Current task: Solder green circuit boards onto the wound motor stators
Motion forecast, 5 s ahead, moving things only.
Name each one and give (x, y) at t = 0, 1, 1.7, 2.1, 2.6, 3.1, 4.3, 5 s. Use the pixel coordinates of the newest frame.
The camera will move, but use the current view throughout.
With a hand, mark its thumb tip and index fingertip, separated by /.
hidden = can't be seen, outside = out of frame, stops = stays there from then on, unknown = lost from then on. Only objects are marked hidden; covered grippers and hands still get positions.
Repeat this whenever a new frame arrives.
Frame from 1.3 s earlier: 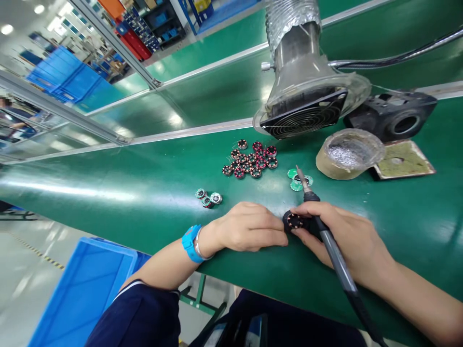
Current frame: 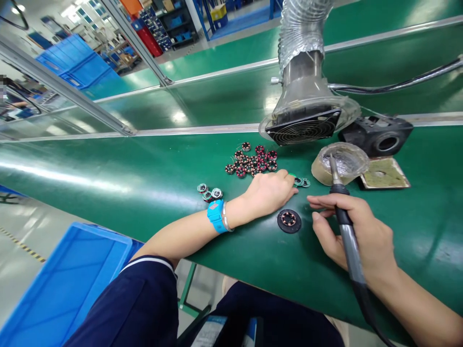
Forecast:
soldering iron: (345, 226) (332, 227) (318, 229) (311, 229) (314, 229) (316, 231) (312, 238) (347, 247)
round green circuit board: (291, 185) (293, 210) (288, 219) (285, 220) (287, 220) (288, 217) (285, 219) (290, 218)
left hand: (296, 191)/(285, 186) (286, 220)/(285, 227) (278, 225)/(283, 212) (278, 219)/(281, 219) (283, 222)/(283, 220) (283, 221)/(281, 217) (276, 212)/(278, 215) (275, 216)/(279, 218)
right hand: (316, 213)/(319, 198) (295, 221)/(304, 205) (295, 224)/(290, 208) (294, 225)/(285, 208) (294, 221)/(284, 208) (294, 222)/(287, 209) (297, 226)/(283, 216) (336, 251)/(317, 219)

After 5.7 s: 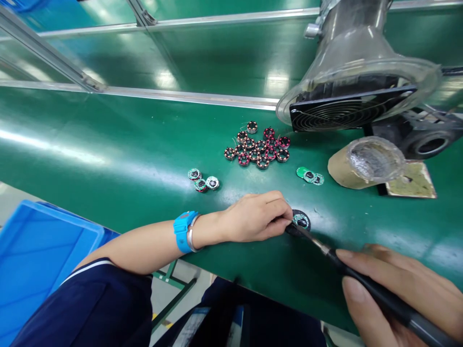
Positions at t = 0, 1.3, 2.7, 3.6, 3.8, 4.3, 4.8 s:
soldering iron: (376, 289) (386, 268) (347, 260) (375, 278) (374, 277) (383, 279) (377, 279)
right hand: (357, 268)/(343, 259) (345, 246)/(348, 224) (319, 235)/(313, 219) (351, 262)/(340, 251) (352, 265)/(342, 253) (356, 266)/(346, 257) (354, 263)/(343, 254)

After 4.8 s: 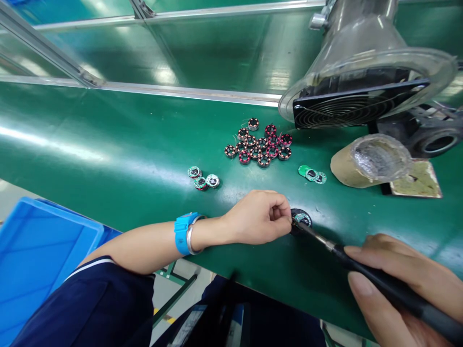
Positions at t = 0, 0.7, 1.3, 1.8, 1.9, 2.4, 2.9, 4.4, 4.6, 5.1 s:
soldering iron: (382, 281) (392, 284) (350, 259) (352, 250) (357, 248) (350, 247) (342, 253) (382, 277) (381, 277) (390, 279)
left hand: (285, 223)/(286, 225) (285, 223)/(286, 226) (285, 223)/(287, 224) (285, 228)/(288, 221) (292, 235)/(292, 217) (291, 227)/(296, 212) (297, 225)/(290, 226) (285, 220)/(287, 224) stops
right hand: (357, 265)/(347, 256) (368, 267)/(356, 259) (311, 231)/(307, 217) (311, 229)/(310, 214) (315, 229)/(315, 214) (311, 226)/(315, 209) (308, 230)/(304, 215) (358, 265)/(349, 253) (359, 265)/(348, 252) (366, 263)/(355, 251)

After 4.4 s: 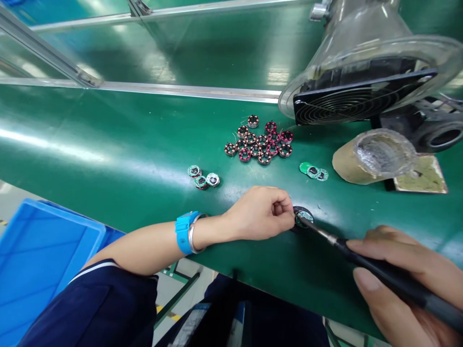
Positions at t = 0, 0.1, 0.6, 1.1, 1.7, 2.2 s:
soldering iron: (387, 275) (386, 275) (396, 277) (446, 232) (349, 248) (361, 243)
wound motor stator: (304, 220) (304, 220) (303, 220) (304, 222) (307, 222) (318, 220)
round green circuit board: (305, 217) (305, 217) (304, 218) (305, 219) (308, 220) (319, 218)
left hand: (287, 218)/(289, 222) (287, 218)/(288, 222) (287, 218)/(289, 221) (288, 219)/(291, 223) (291, 224)/(294, 225) (301, 223)/(304, 217)
right hand: (362, 263)/(353, 251) (363, 262)/(351, 250) (371, 260)/(359, 249) (393, 216)/(421, 186) (310, 230)/(312, 216) (323, 229)/(325, 212)

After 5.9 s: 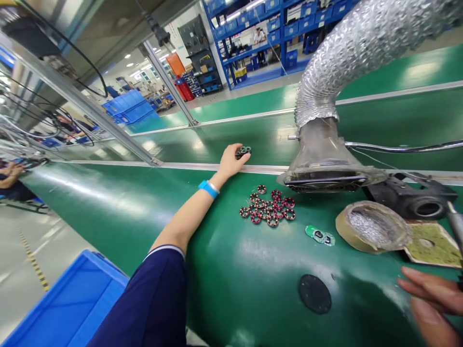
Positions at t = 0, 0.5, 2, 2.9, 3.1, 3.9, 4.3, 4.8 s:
soldering iron: hidden outside (413, 345) (371, 330) (376, 333) outside (361, 320) (353, 319)
bunch of stators with circuit boards: (242, 152) (219, 176) stops
wound motor stator: hidden hidden hidden (303, 274) (321, 296) stops
left hand: (249, 158)/(246, 151) (286, 212)/(289, 197) (293, 264)/(302, 255) (313, 293)/(309, 267) (334, 318)/(320, 287) (309, 304)/(310, 298) (309, 298)/(313, 307) (308, 269)/(311, 257)

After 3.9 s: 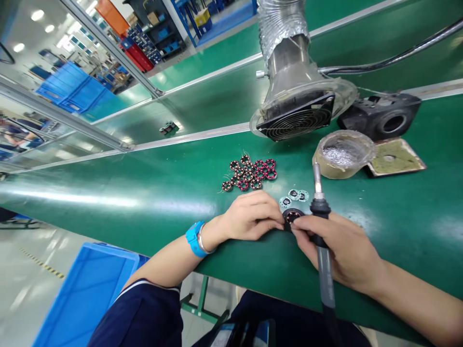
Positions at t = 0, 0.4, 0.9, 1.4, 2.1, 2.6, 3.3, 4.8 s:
soldering iron: (323, 246) (325, 227) (320, 228) (327, 238) (318, 223) (340, 212) (327, 242) (322, 240)
round green circuit board: (285, 202) (285, 202) (286, 201) (288, 207) (292, 217) (291, 205) (283, 213) (290, 220)
left hand: (285, 227)/(285, 223) (286, 224)/(291, 230) (285, 204)/(288, 195) (297, 215)/(287, 199) (284, 219)/(285, 218) (277, 217)/(284, 212) (276, 220)/(285, 215) (283, 217)/(283, 218)
right hand: (302, 234)/(295, 227) (303, 231)/(300, 211) (296, 226)/(294, 208) (301, 224)/(293, 211) (296, 228)/(290, 206) (314, 209)/(304, 198) (312, 223)/(293, 215) (304, 228)/(285, 212)

